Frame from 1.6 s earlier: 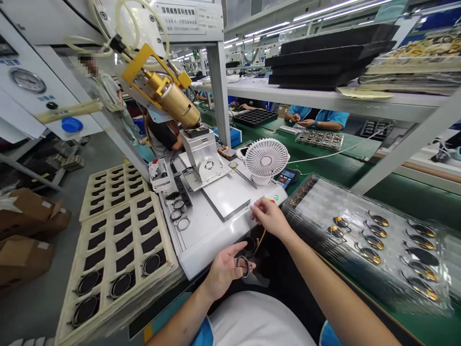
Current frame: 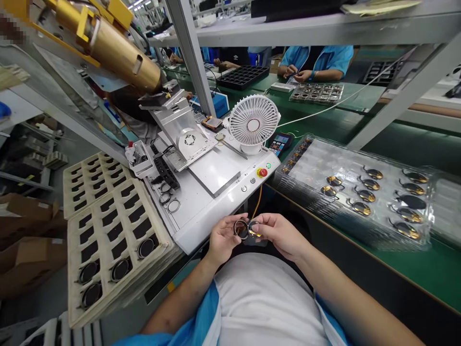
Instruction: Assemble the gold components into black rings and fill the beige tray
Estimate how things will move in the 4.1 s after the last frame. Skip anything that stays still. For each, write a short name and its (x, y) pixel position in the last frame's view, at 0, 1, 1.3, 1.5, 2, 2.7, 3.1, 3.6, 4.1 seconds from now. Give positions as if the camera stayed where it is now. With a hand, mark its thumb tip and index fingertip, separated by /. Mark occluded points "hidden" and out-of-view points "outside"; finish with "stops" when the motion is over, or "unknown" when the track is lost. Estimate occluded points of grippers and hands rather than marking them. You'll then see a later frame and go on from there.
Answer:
black watch ring: (241, 230) (246, 238) (244, 236) (245, 235) (232, 224) (226, 226) (228, 226) (231, 229) outside
round black and gold component: (254, 229) (246, 237) (244, 236) (246, 235) (232, 224) (226, 226) (228, 226) (231, 229) outside
left hand: (240, 239)/(240, 219) (248, 253)/(239, 225) (247, 252)/(236, 223) (248, 251)/(239, 225) (236, 234)/(226, 216) (238, 236)/(220, 211) (236, 234)/(222, 211) (240, 236)/(228, 218) (260, 243)/(260, 248)
right hand: (250, 227)/(256, 231) (245, 237)/(254, 227) (239, 233)/(252, 226) (239, 233)/(251, 236) (226, 226)/(238, 224) (226, 219)/(235, 220) (227, 224)/(234, 228) (231, 229)/(238, 227) (458, 227)/(456, 229)

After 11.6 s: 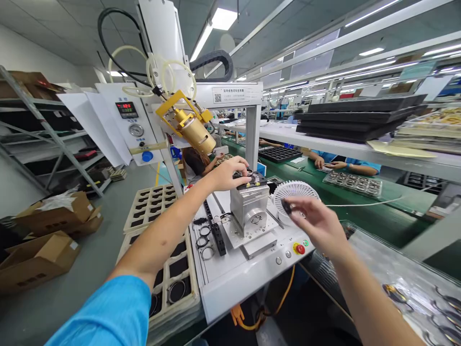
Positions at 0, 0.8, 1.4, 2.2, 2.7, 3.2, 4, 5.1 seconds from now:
black watch ring: (287, 206) (302, 266) (300, 315) (295, 323) (297, 333) (279, 324) outside (292, 324)
black watch ring: (241, 174) (255, 178) hidden hidden hidden hidden hidden hidden
round black and gold component: hidden (398, 290) (398, 290) (399, 286) (390, 293) (294, 291) (296, 294) (297, 323)
left hand: (250, 180)/(244, 182) (252, 217)/(252, 189) (304, 339)/(299, 300) (301, 339)/(294, 311) outside/(300, 319) (282, 337)/(284, 299) outside/(299, 308) outside/(288, 305)
right hand: (290, 212)/(287, 201) (297, 268)/(300, 243) (300, 336)/(301, 292) (401, 296)/(393, 289) (390, 291)/(380, 283) (296, 284)/(300, 291) (294, 298)/(289, 289) (293, 322)/(306, 328)

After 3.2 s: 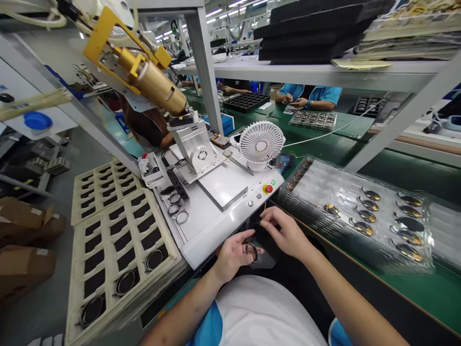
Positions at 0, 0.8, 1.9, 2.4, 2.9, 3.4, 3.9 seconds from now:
black watch ring: (251, 253) (264, 268) (259, 250) (258, 252) (259, 252) (260, 251) (232, 233)
round black and gold component: (260, 226) (262, 228) (263, 248) (261, 250) (262, 250) (261, 251) (233, 233)
left hand: (252, 262)/(254, 233) (271, 286)/(266, 236) (261, 266)/(257, 237) (259, 268)/(253, 240) (259, 269)/(252, 240) (262, 268)/(254, 241) (234, 241)/(228, 224)
right hand: (262, 219)/(265, 224) (260, 231)/(257, 225) (260, 249)/(270, 248) (257, 251)/(268, 245) (257, 251)/(267, 243) (257, 248)/(267, 254) (237, 207)/(246, 212)

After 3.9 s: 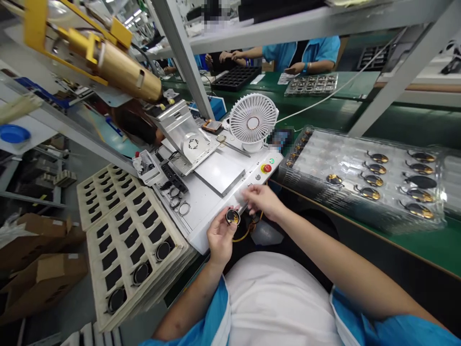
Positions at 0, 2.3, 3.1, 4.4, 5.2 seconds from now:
black watch ring: hidden (188, 112) (252, 139) (291, 203) hidden
black watch ring: (163, 250) (163, 250) (159, 253) (165, 112) hidden
left hand: (236, 225)/(228, 210) (241, 259)/(237, 253) (158, 249)/(157, 255) (169, 115)/(180, 117) (193, 168)/(189, 142)

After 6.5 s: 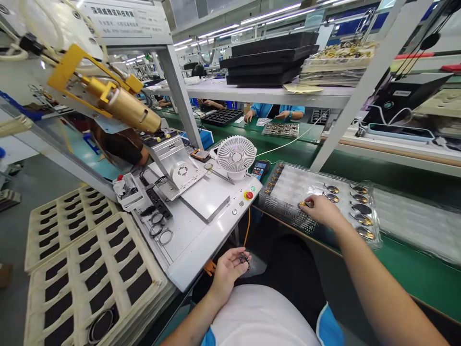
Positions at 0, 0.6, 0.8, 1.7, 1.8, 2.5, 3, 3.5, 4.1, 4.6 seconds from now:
black watch ring: (243, 259) (240, 263) (242, 268) (223, 268) (225, 271) (249, 278) (244, 276) (246, 275) (244, 278) (236, 260)
round black and gold component: (308, 204) (247, 239) (248, 241) (224, 240) (220, 239) (243, 235) (243, 239) (243, 239) (244, 240) (240, 256)
left hand: (248, 264)/(244, 251) (240, 273)/(244, 244) (243, 283)/(245, 248) (224, 278)/(223, 244) (229, 281)/(219, 243) (255, 296)/(250, 251) (251, 298)/(240, 246) (254, 296)/(239, 244) (251, 300)/(242, 248) (237, 275)/(232, 248)
right hand: (301, 204)/(304, 203) (254, 246)/(244, 246) (249, 244)/(240, 234) (225, 195)/(233, 193) (227, 203)/(236, 205) (244, 234)/(241, 229) (243, 239)/(243, 238) (238, 244)/(242, 235) (243, 240)/(247, 243) (235, 263)/(246, 259)

